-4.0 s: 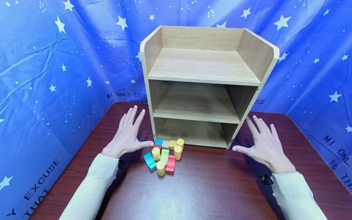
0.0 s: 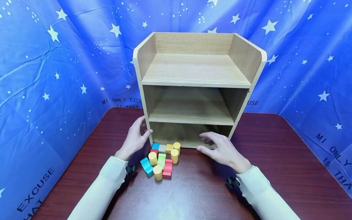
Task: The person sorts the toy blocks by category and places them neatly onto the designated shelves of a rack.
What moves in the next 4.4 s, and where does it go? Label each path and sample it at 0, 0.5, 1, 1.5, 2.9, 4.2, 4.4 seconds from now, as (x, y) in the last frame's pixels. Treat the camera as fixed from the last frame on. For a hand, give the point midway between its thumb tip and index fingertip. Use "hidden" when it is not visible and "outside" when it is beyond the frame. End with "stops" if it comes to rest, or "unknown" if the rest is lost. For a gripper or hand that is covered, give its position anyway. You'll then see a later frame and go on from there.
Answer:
right hand: (202, 143) (198, 144) (193, 144) (189, 145) (183, 145) (180, 149) (180, 149)

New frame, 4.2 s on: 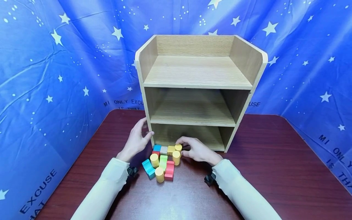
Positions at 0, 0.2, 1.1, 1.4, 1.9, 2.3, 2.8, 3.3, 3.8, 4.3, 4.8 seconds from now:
yellow cylinder block: (179, 149) (179, 149) (179, 149) (180, 149) (182, 148) (183, 147) (183, 145) (186, 143) (188, 144) (190, 138) (191, 127)
right hand: (182, 150) (181, 150) (182, 151) (182, 150) (184, 147) (185, 146) (185, 144) (189, 143) (190, 143) (192, 138) (194, 126)

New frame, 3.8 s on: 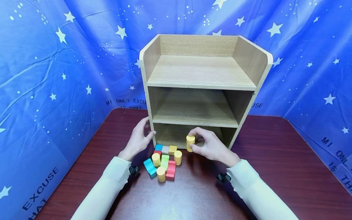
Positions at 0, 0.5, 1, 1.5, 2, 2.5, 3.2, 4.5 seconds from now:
yellow cylinder block: (190, 144) (193, 138) (194, 127) (190, 113) (185, 99) (178, 84) (167, 69) (164, 70)
right hand: (192, 143) (195, 138) (197, 126) (192, 111) (187, 96) (180, 79) (167, 64) (165, 65)

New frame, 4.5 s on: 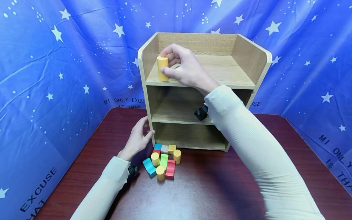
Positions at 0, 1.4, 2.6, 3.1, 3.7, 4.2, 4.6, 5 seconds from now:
right hand: (164, 64) (177, 67) (196, 104) (193, 124) (191, 136) (190, 141) (188, 144) (184, 147)

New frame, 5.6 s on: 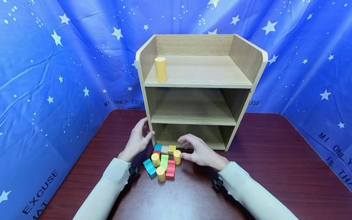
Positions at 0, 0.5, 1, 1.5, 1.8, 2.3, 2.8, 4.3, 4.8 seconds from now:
yellow cylinder block: (177, 158) (177, 158) (177, 158) (177, 158) (177, 158) (177, 158) (177, 158) (182, 151) (183, 148)
right hand: (182, 150) (181, 154) (181, 157) (180, 157) (180, 158) (180, 158) (179, 157) (184, 150) (184, 148)

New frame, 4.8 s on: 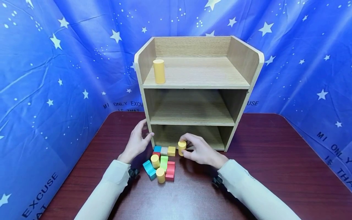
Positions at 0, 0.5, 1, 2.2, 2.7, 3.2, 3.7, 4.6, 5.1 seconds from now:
yellow cylinder block: (182, 149) (183, 145) (186, 140) (190, 117) (190, 106) (188, 96) (185, 82) (183, 71) (181, 72)
right hand: (183, 149) (185, 145) (188, 139) (192, 115) (192, 103) (190, 93) (186, 77) (185, 65) (183, 66)

